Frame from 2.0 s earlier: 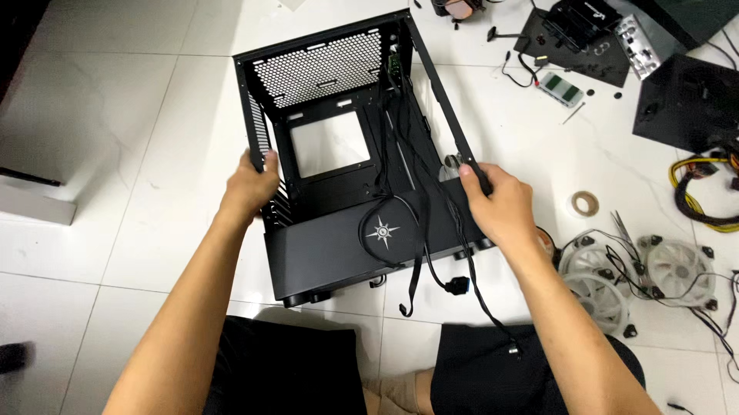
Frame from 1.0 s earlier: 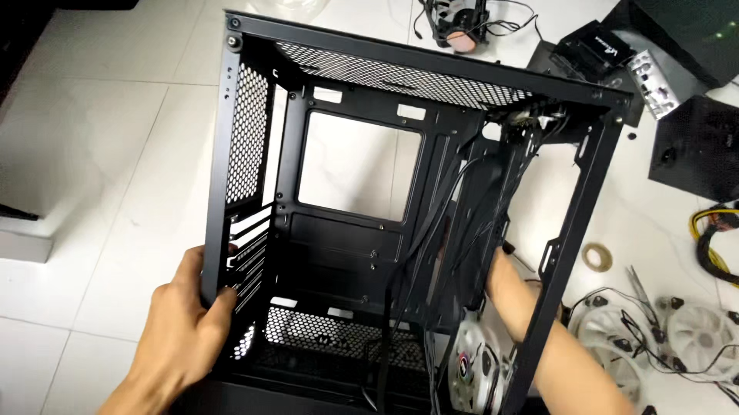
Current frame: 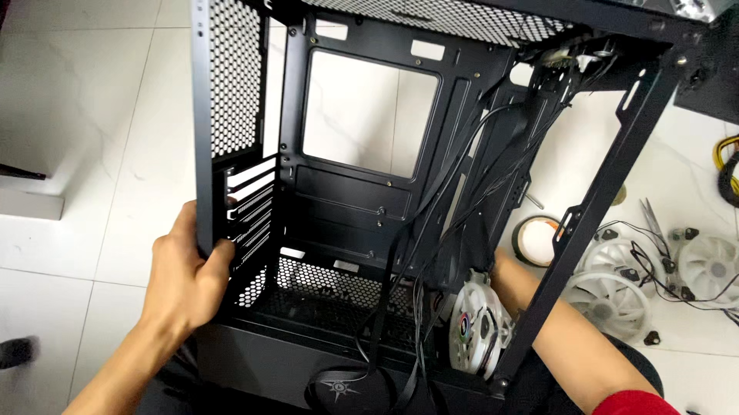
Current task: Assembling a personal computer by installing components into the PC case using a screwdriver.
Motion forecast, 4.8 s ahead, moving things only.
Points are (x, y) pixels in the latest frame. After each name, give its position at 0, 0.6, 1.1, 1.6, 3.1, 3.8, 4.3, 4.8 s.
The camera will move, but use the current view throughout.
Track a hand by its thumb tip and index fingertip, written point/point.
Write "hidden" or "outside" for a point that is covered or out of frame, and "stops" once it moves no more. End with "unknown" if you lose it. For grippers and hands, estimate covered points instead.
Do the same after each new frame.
black PC case: (404, 207) (383, 206) (392, 216) (393, 218) (394, 220) (397, 213) (394, 221) (385, 222)
left hand: (228, 250)/(224, 224) (214, 256)/(216, 241) (214, 276)/(216, 250) (210, 272)/(213, 248) (212, 271)/(215, 254) (216, 267)/(218, 220) (224, 265)/(223, 223) (223, 262)/(220, 221)
right hand: (506, 215)/(483, 215) (500, 225)/(481, 223) (494, 234)/(479, 234) (499, 237)/(486, 236) (557, 226)/(545, 228) (489, 356)/(475, 334) (417, 288)/(419, 286) (507, 324)/(543, 296)

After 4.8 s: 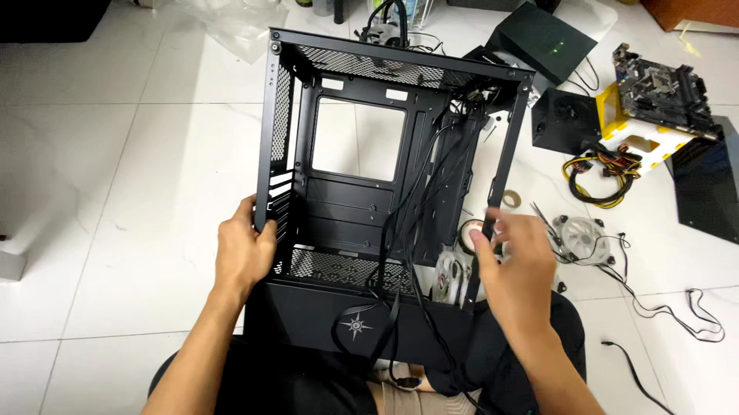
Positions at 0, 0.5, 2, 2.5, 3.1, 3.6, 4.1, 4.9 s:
black PC case: (381, 202) (356, 191) (336, 237) (337, 243) (378, 234) (366, 223) stops
black-handled screwdriver: hidden hidden hidden hidden (330, 160) (297, 164) (289, 167) (290, 169)
left hand: (270, 225)/(264, 201) (266, 216)/(249, 203) unknown
right hand: (467, 235)/(485, 216) (445, 182)/(445, 176) (558, 135)/(551, 140) (450, 178)/(441, 178) (346, 156)/(344, 156) (307, 156)/(303, 161) (299, 157)/(294, 164) (300, 158)/(295, 166)

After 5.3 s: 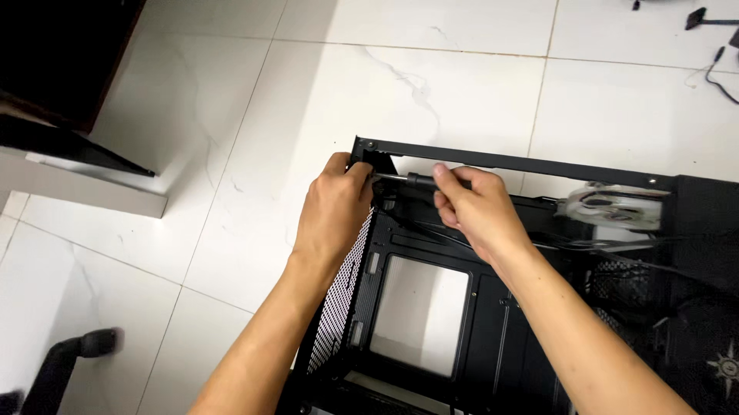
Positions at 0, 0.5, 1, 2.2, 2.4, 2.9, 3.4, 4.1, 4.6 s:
black-handled screwdriver: (421, 181) (421, 183) (418, 182) (425, 183) (421, 189) (421, 187) (438, 188) (430, 178) (443, 191)
left hand: (365, 183)/(368, 170) (366, 183)/(368, 169) (367, 185)/(367, 170) (367, 184)/(370, 172) (367, 183)/(370, 171) (367, 183)/(365, 172) (369, 178)/(371, 176) (409, 237)/(403, 218) (379, 186)/(381, 189)
right hand: (436, 166)/(427, 182) (442, 160)/(429, 175) (432, 172)/(428, 183) (420, 192)/(420, 178) (428, 176)/(422, 197) (420, 193)/(422, 178) (436, 193)/(437, 179) (438, 180)/(433, 178) (459, 181)/(456, 187)

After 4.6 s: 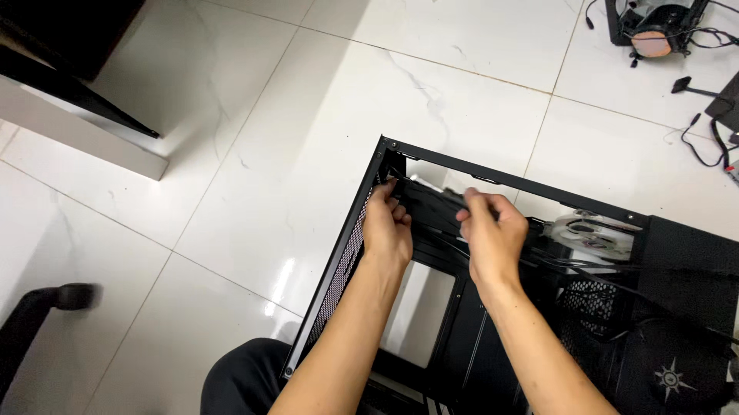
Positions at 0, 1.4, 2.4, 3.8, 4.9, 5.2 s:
black-handled screwdriver: (453, 197) (436, 183) stops
left hand: (392, 183)/(393, 186) (395, 184)/(392, 183) (397, 181)/(391, 185) (399, 169)/(393, 183) (394, 176)/(387, 188) (394, 178)/(388, 187)
right hand: (469, 191)/(465, 195) (442, 176)/(444, 178) (447, 171)/(442, 180) (443, 176)/(441, 183) (437, 183)/(442, 178) (436, 183)/(439, 183)

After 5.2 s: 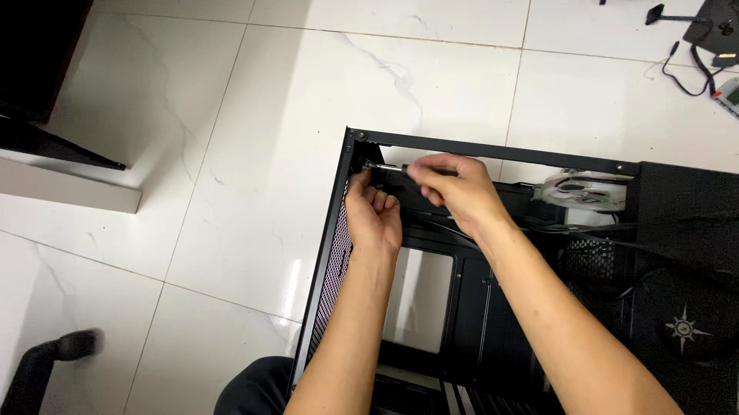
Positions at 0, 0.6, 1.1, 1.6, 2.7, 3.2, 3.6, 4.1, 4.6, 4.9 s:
black-handled screwdriver: (413, 169) (419, 171) (412, 171) (413, 167) (414, 171) (419, 168) (416, 170) (416, 170) (419, 172) (426, 178)
left hand: (368, 170)/(364, 181) (373, 160)/(369, 172) (376, 162)/(371, 172) (372, 160)/(369, 169) (370, 160)/(370, 167) (372, 165)/(373, 165) (369, 165)/(368, 169) (372, 162)/(371, 167) (371, 184)/(372, 175) (374, 200)/(379, 195)
right hand: (411, 168)/(415, 167) (421, 168)/(422, 173) (412, 173)/(416, 168) (419, 167)/(416, 165) (423, 173)/(417, 162) (430, 174)/(420, 166) (429, 172)/(418, 163) (429, 171)/(418, 161) (432, 173)/(423, 168) (442, 173)/(433, 187)

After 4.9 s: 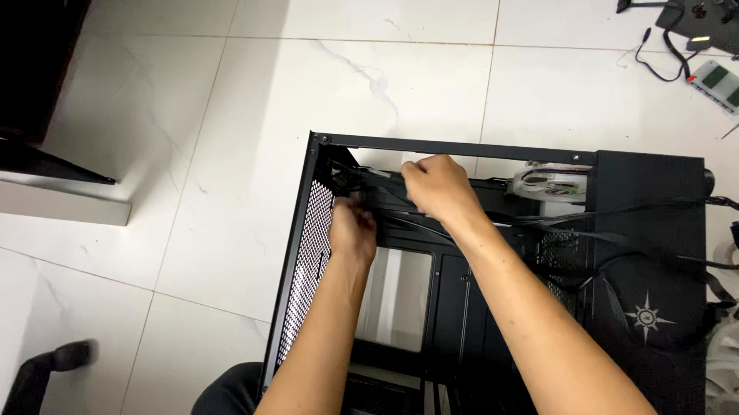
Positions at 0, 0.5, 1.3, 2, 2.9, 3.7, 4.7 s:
black PC case: (485, 284) (485, 284) (485, 284) (485, 284) (485, 284) (456, 248) (472, 259)
black-handled screwdriver: (395, 178) (391, 190) (357, 218) (368, 224) (365, 222) (286, 193) (287, 198)
left hand: (353, 202)/(358, 196) (357, 201)/(378, 203) (341, 196)/(365, 207) (352, 196)/(362, 210) (359, 184)/(367, 203) (302, 181)/(307, 165) (312, 197)/(311, 170)
right hand: (409, 171)/(403, 186) (396, 186)/(402, 208) (376, 170)/(371, 163) (345, 166)/(350, 166) (339, 166)/(341, 169) (335, 161)/(329, 172) (337, 162)/(330, 169)

